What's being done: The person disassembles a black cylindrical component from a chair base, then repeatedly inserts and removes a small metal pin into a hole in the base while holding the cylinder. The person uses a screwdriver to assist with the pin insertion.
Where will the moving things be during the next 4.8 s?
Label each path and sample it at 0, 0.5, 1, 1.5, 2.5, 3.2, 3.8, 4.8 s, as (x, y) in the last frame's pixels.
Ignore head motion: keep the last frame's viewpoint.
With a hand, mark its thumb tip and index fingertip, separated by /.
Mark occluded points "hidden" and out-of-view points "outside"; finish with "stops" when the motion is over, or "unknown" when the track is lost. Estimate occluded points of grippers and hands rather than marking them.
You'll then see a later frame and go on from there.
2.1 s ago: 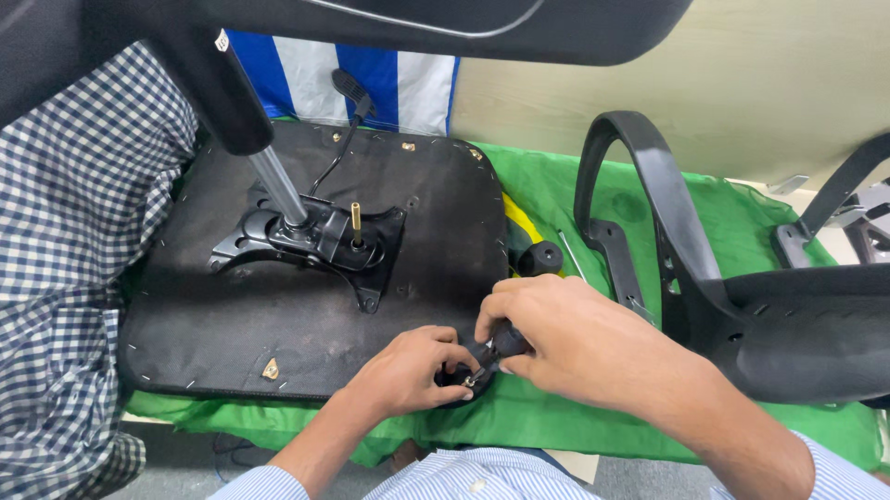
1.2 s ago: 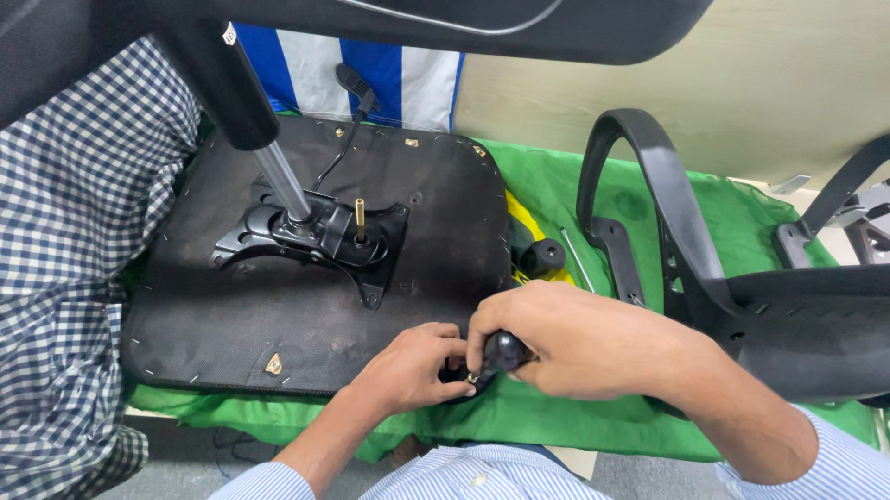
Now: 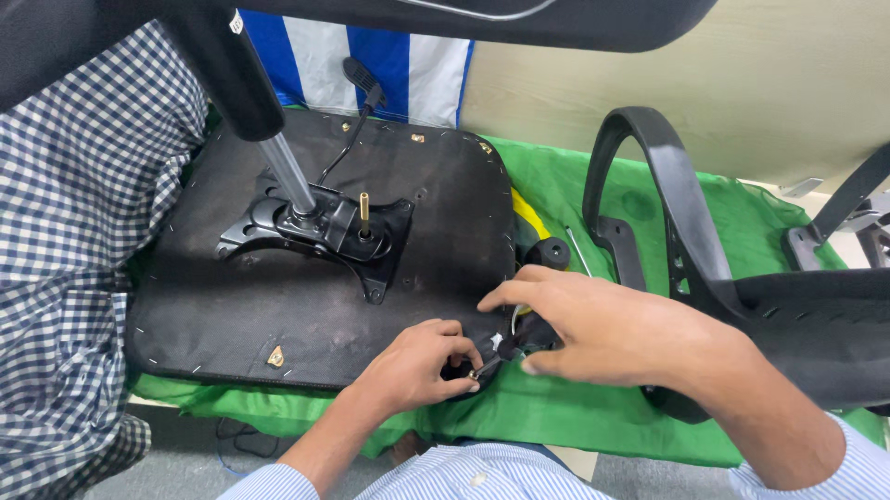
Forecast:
black-handled screwdriver: (520, 339) (526, 342) (502, 342) (513, 330) (519, 330) (531, 322) (518, 325) (515, 330)
right hand: (535, 367)/(499, 313) (544, 371)/(513, 349) (501, 333)/(503, 303) (535, 355)/(509, 336) (536, 345)/(492, 311) (545, 345)/(511, 332) (517, 343)/(499, 302) (549, 350)/(501, 350)

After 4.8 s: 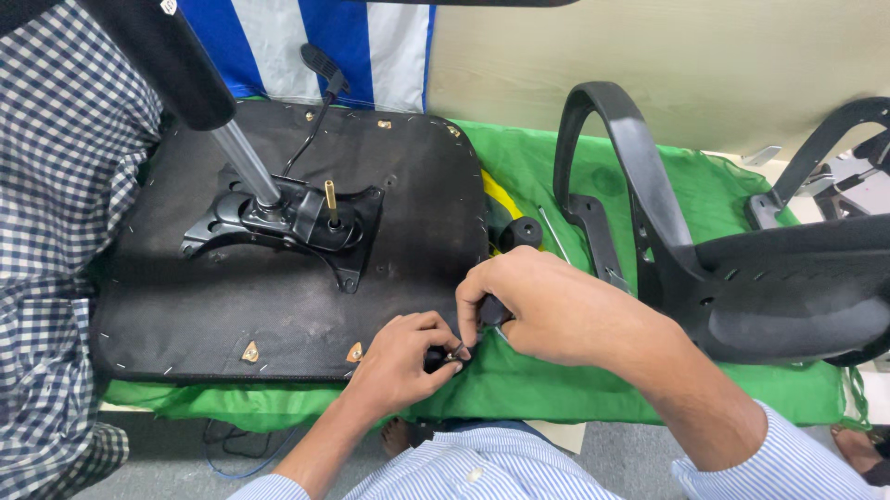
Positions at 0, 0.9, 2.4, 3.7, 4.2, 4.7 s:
black-handled screwdriver: (491, 312) (507, 309) (487, 319) (485, 345) (489, 340) (490, 349)
left hand: (456, 371)/(459, 359) (457, 371)/(457, 354) (461, 369)/(454, 355) (450, 356)/(458, 349) (449, 351)/(452, 337) (453, 360)/(448, 340)
right hand: (525, 330)/(478, 334) (537, 328)/(488, 317) (478, 303)/(475, 267) (489, 334)/(488, 312) (493, 342)/(487, 307) (484, 339)/(497, 303)

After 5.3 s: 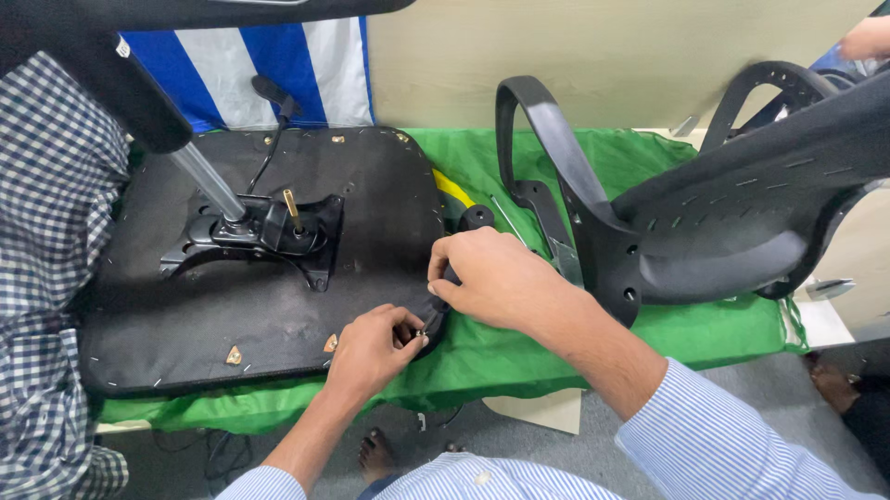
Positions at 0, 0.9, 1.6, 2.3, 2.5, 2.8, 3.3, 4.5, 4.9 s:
black-handled screwdriver: (439, 300) (429, 282) (456, 299) (446, 309) (443, 310) (450, 303) hidden (391, 288) (423, 289)
left hand: (422, 343)/(417, 330) (425, 346)/(417, 334) (435, 334)/(420, 329) (423, 346)/(414, 333) (424, 347)/(411, 341) (422, 345)/(405, 346) (429, 349)/(410, 327) (343, 286)/(364, 269) (403, 235)/(431, 288)
right hand: (439, 289)/(442, 281) (424, 291)/(422, 273) (474, 303)/(444, 304) (444, 299)/(433, 278) (446, 302)/(435, 287) (464, 312)/(437, 293) (422, 320)/(432, 283) (407, 326)/(385, 285) (426, 359)/(430, 339)

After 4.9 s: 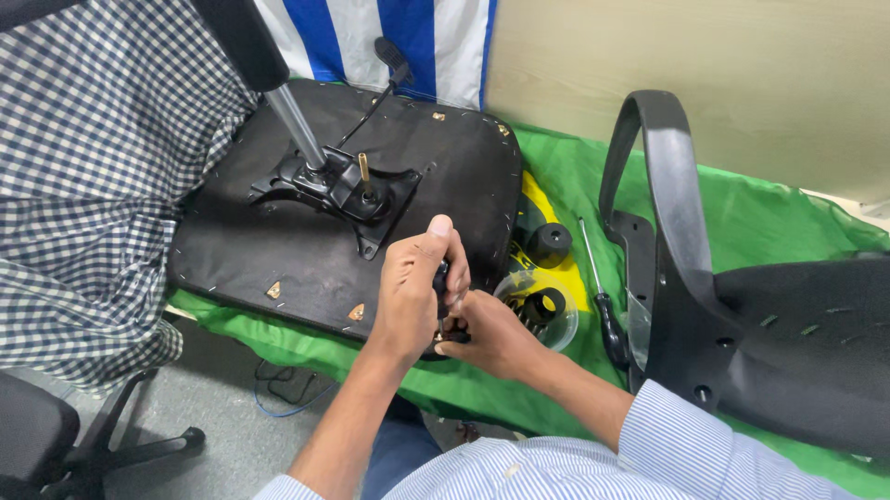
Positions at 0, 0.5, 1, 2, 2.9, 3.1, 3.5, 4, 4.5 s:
black-handled screwdriver: (441, 282) (441, 278) (439, 275) (428, 281) (458, 274) (453, 300) (447, 308) (440, 315) (448, 311)
left hand: (439, 223)/(451, 284) (444, 268)/(461, 263) (471, 263)/(456, 256) (426, 241)/(451, 241) (486, 294)/(462, 261) (466, 322)/(446, 288) (441, 354)/(435, 328) (447, 343)/(445, 326) (449, 347)/(438, 332)
right hand: (443, 351)/(453, 334) (442, 345)/(451, 328) (438, 345)/(443, 328) (440, 354)/(439, 330) (435, 275)/(465, 260) (439, 284)/(468, 263) (469, 322)/(447, 315) (430, 285)/(455, 266) (488, 316)/(440, 328)

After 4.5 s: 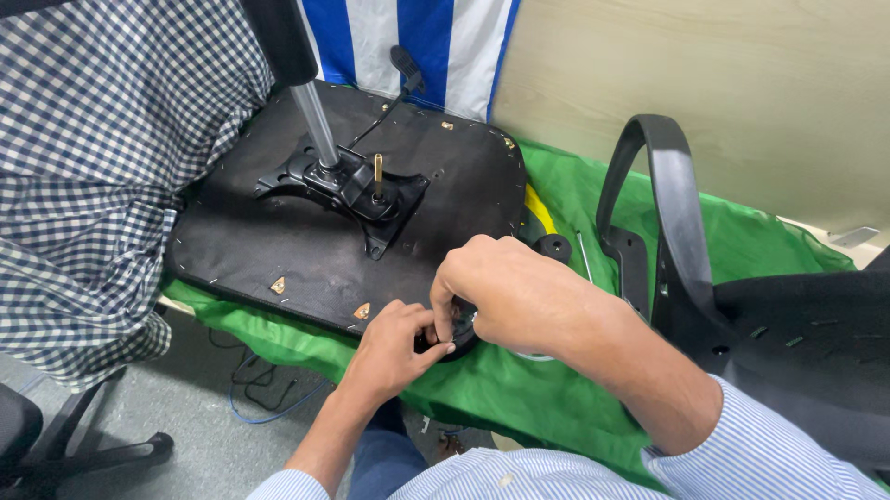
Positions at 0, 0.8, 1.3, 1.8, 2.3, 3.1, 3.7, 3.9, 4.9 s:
black-handled screwdriver: (460, 312) (466, 301) (467, 304) (465, 300) (482, 296) (466, 308) (464, 305) (471, 304) (454, 310)
right hand: (499, 318)/(451, 329) (470, 312)/(453, 286) (482, 312)/(432, 273) (465, 318)/(441, 276) (489, 319)/(486, 257) (493, 325)/(446, 330) (462, 318)/(448, 303) (482, 321)/(450, 312) (446, 290)/(455, 255)

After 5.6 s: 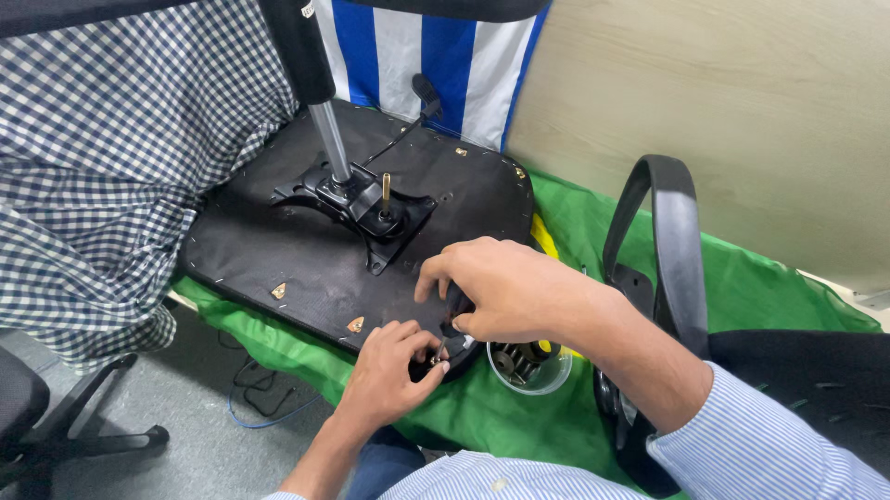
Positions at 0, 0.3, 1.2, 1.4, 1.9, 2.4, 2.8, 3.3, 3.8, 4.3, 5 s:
black-handled screwdriver: (458, 306) (447, 308) (458, 344) (467, 328) (511, 242) (550, 260) (516, 285) (526, 288) (489, 320) (465, 327) (417, 314)
small metal pin fastener: (438, 358) (439, 361) (440, 369) (438, 363) (429, 312) hidden hidden hidden hidden hidden hidden
left hand: (442, 368)/(434, 359) (439, 375)/(438, 367) (448, 379)/(433, 366) (445, 371)/(432, 362) (428, 322)/(427, 309) (515, 344)/(514, 317) (445, 316)/(447, 296) (447, 352)/(453, 309) (375, 330)/(370, 305) (381, 346)/(355, 315) (356, 337)/(350, 331)
right hand: (465, 323)/(431, 298) (444, 318)/(438, 290) (451, 328)/(454, 299) (460, 323)/(447, 292) (546, 232)/(513, 237) (568, 260)/(542, 257) (537, 293)/(522, 279) (538, 299)/(531, 285) (502, 333)/(493, 315) (479, 339)/(471, 321) (430, 321)/(421, 308)

